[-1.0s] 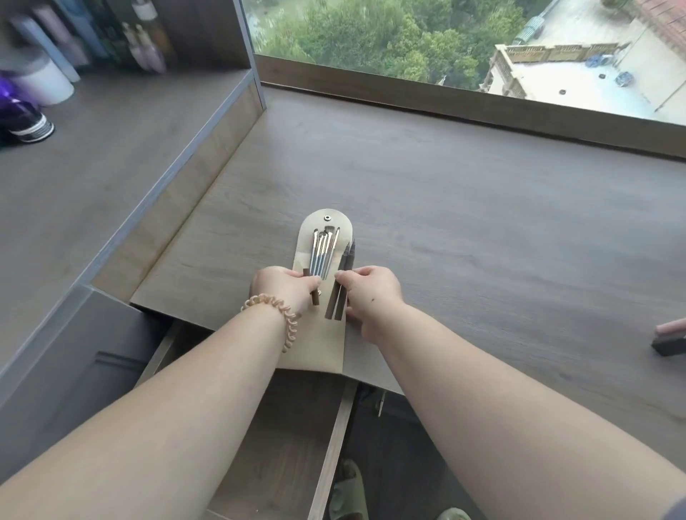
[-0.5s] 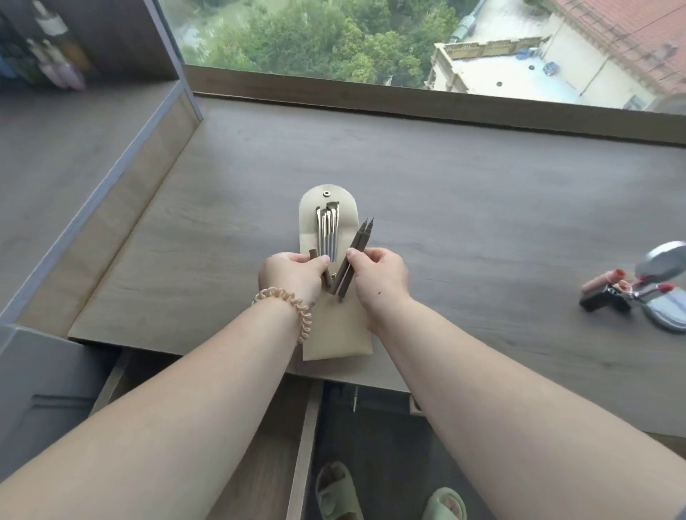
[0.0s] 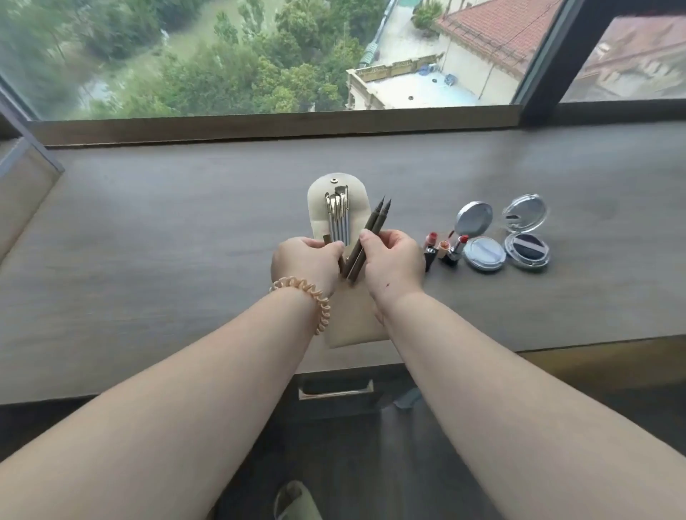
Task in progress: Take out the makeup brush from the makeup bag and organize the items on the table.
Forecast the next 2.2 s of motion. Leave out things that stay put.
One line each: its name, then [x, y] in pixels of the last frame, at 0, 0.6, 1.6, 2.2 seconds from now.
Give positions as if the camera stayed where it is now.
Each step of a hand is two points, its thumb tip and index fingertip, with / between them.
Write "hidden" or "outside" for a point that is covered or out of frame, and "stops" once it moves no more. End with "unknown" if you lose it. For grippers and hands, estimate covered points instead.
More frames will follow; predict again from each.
beige makeup pouch with brushes: [346, 258] [668, 321] [685, 234] [685, 234]
pair of dark brown eyeliner pens: [366, 240] [666, 295] [587, 253] [586, 257]
small brown pen caps: [333, 249] [607, 291] [581, 262] [568, 253]
left hand: [341, 239]/[334, 247] [625, 289]/[604, 293] [585, 255]/[590, 264] [576, 250]/[563, 255]
right hand: [365, 226]/[365, 238] [661, 281]/[665, 293] [584, 247]/[584, 255] [581, 252]/[592, 258]

